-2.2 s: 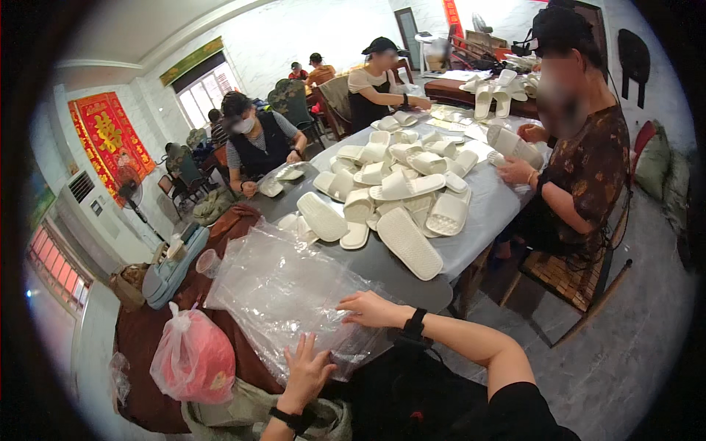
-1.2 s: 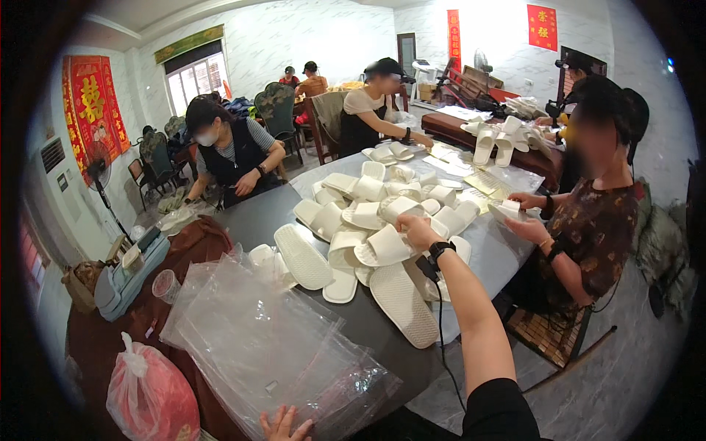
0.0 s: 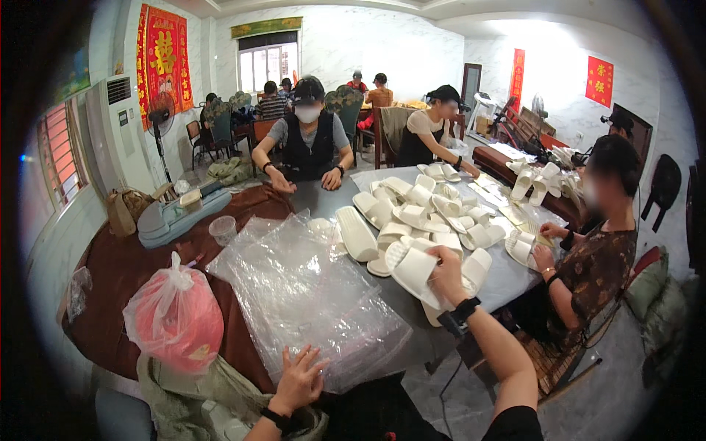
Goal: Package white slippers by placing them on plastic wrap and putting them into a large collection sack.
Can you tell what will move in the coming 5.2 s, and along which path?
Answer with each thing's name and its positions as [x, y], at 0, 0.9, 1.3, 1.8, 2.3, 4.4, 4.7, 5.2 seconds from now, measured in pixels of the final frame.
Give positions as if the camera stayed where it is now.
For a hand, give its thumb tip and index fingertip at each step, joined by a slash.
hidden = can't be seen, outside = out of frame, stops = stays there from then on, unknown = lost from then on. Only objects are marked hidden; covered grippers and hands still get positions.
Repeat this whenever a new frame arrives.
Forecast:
pair of white slippers: [427, 276] [419, 289] [419, 348] [383, 370] [343, 316] [340, 311] [331, 309] [370, 266]
clear plastic bag: [314, 309] [314, 309] [313, 311] [320, 315] [323, 321] [321, 319] [316, 317] [368, 268]
left hand: [320, 378]/[328, 362] [325, 380]/[335, 354] [332, 377]/[333, 340] [344, 392]/[356, 351] [342, 412]/[381, 384] [300, 361]/[288, 340] [309, 364]/[292, 335] [256, 420]/[245, 404]
right hand: [428, 260]/[429, 253] [427, 293]/[420, 286] [440, 357]/[428, 339] [382, 378]/[379, 370] [340, 325]/[341, 315] [389, 343]/[394, 329] [345, 373]/[330, 340] [400, 285]/[396, 278]

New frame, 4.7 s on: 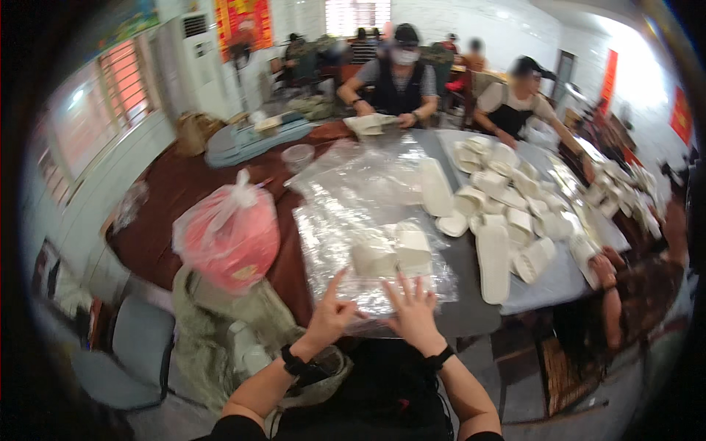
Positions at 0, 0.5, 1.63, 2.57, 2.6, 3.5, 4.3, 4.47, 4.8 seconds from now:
pair of white slippers: [392, 255] [440, 222] [201, 348] [216, 387] [217, 386] hidden hidden hidden hidden
clear plastic bag: [375, 259] [438, 223] [198, 349] [216, 384] [216, 383] hidden hidden hidden hidden
large green woven sack: [252, 347] [252, 347] [214, 356] [225, 355] [227, 354] [241, 347] stops
left hand: [354, 306]/[345, 272] [280, 350]/[275, 332] [159, 406]/[152, 398] [153, 401]/[147, 395] [152, 400]/[147, 394] [286, 355]/[279, 313] [349, 295]/[358, 275] [352, 299]/[358, 278] [351, 303]/[355, 288]
right hand: [384, 324]/[382, 286] [465, 249]/[463, 240] [221, 342]/[204, 334] [249, 407]/[238, 399] [252, 409]/[243, 401] [374, 265]/[368, 237] [486, 272]/[497, 258] [504, 266]/[514, 253] [521, 222]/[527, 210]

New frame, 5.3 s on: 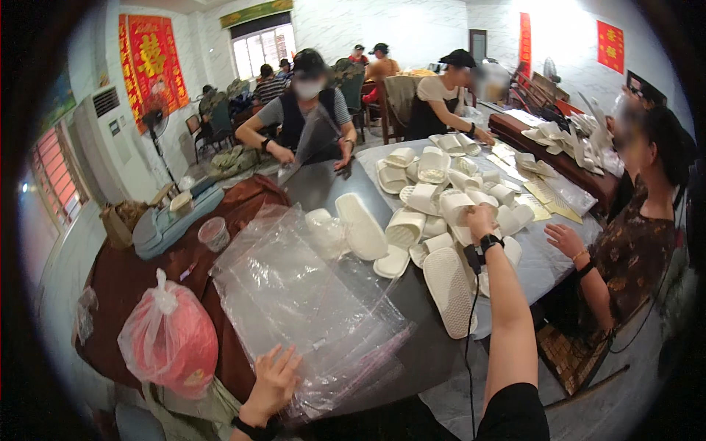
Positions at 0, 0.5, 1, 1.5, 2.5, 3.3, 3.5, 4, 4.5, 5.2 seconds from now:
pair of white slippers: [463, 213] [458, 228] [374, 404] [348, 381] [321, 349] [321, 349] [321, 349] [323, 338] [318, 321] outside
clear plastic bag: [309, 322] [309, 322] [308, 327] [308, 342] [314, 348] [316, 338] [316, 338] [316, 322] [321, 289] outside
large green woven sack: [199, 417] [199, 417] [199, 417] [199, 417] [199, 417] [199, 417] [199, 417] [199, 417] outside outside
left hand: [295, 381]/[300, 360] [283, 373]/[294, 346] [308, 382]/[322, 351] [347, 401]/[362, 378] [308, 424]/[326, 398] [301, 402]/[308, 398] [299, 391]/[288, 368] [308, 425]/[292, 395] outside/[217, 439] unknown
right hand: [470, 212]/[471, 211] [469, 234]/[465, 222] [402, 402]/[401, 393] [367, 377]/[369, 368] [397, 391]/[388, 386] [401, 355]/[399, 350] [392, 358]/[394, 335] [376, 355]/[348, 341] [393, 305]/[381, 300] outside

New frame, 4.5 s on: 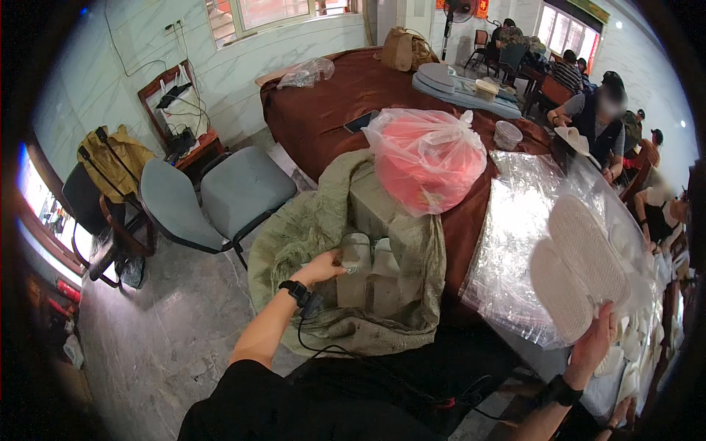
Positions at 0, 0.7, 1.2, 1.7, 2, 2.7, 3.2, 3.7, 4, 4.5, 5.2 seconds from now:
pair of white slippers: [576, 267] [334, 232] [348, 253] [327, 246] [351, 257] [367, 249] hidden hidden hidden hidden hidden
white slipper: [597, 336] [597, 336] [597, 336] [597, 336] [597, 336] [597, 336] [597, 336] [597, 336] [597, 336] [597, 336] [576, 333]
clear plastic bag: [582, 254] [331, 240] [347, 257] [327, 246] [351, 257] [367, 249] hidden hidden hidden hidden hidden
large green woven sack: [347, 265] [344, 252] [355, 259] [359, 260] [383, 274] [388, 245] stops
left hand: [343, 268]/[341, 247] [272, 229]/[239, 204] [338, 281]/[351, 247] [331, 256]/[342, 227] [334, 253]/[344, 228] [367, 256]/[375, 244] [470, 312]/[502, 306] [503, 292]/[528, 269] [499, 298]/[525, 276] [481, 289]/[494, 283] [479, 306]/[498, 289]
right hand: [611, 303]/[604, 295] [358, 264]/[349, 239] [374, 355]/[370, 344] [375, 351]/[372, 345] [377, 352]/[375, 341] [384, 340]/[373, 319] outside/[465, 417] [486, 414]/[525, 392] outside/[519, 421] [576, 359]/[589, 353] [561, 356]/[573, 349]

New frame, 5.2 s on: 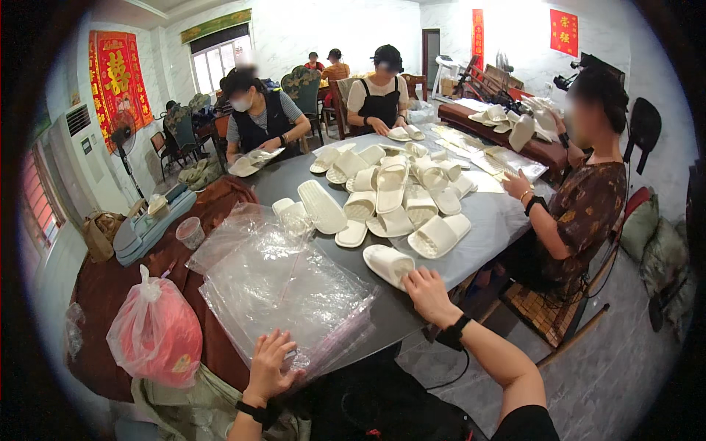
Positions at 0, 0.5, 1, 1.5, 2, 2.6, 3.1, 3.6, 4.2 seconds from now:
white slipper: [394, 269] [402, 278] [402, 278] [395, 284] [389, 290] [384, 310] [391, 312] [280, 291] [254, 338]
white slipper: [439, 236] [440, 243] [420, 266] [376, 294] [392, 277] [382, 293] [388, 286] [268, 347] [303, 318]
left hand: [303, 369]/[293, 345] [304, 372]/[297, 346] [307, 368]/[298, 344] [309, 364]/[302, 343] [309, 359]/[302, 341] [309, 358]/[301, 340] [311, 364]/[302, 339] [295, 368]/[287, 330] [248, 345]/[259, 326]
right hand: [409, 292]/[409, 278] [437, 244]/[446, 220] [421, 246]/[419, 248] [368, 299]/[376, 255] [407, 270]/[408, 266] [394, 280]/[385, 275] [400, 265]/[388, 258] [290, 332]/[281, 308] [329, 305]/[320, 274]

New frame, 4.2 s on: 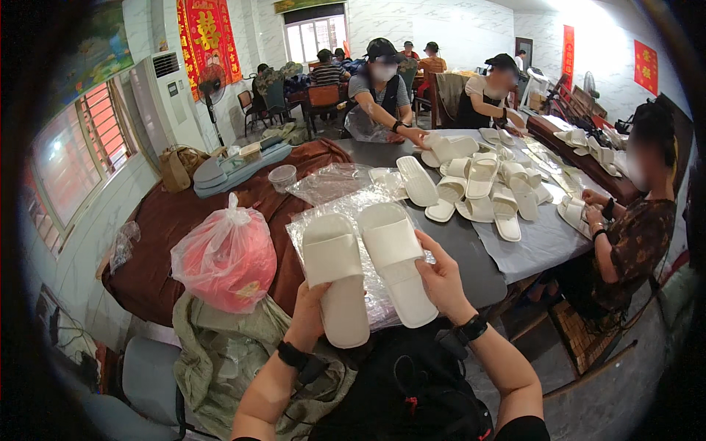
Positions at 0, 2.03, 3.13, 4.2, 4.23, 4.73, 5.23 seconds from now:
white slipper: [336, 278] [464, 324] [407, 327] [379, 267] stops
white slipper: [398, 262] [479, 279] [436, 298] [415, 255] stops
clear plastic bag: [355, 243] [368, 261] [374, 265] [380, 268] [379, 266] [388, 271] [383, 262]
left hand: [331, 281]/[345, 268] [369, 320]/[366, 297] [395, 332]/[401, 304] [361, 318]/[383, 298] [359, 318]/[381, 299] [359, 320]/[379, 308] [356, 320]/[374, 312]
right hand: [415, 262]/[415, 232] [482, 320]/[473, 309] [412, 319]/[413, 314] [400, 300]/[399, 273] [406, 308]/[404, 280] [484, 288]/[481, 262] [446, 308]/[433, 297]

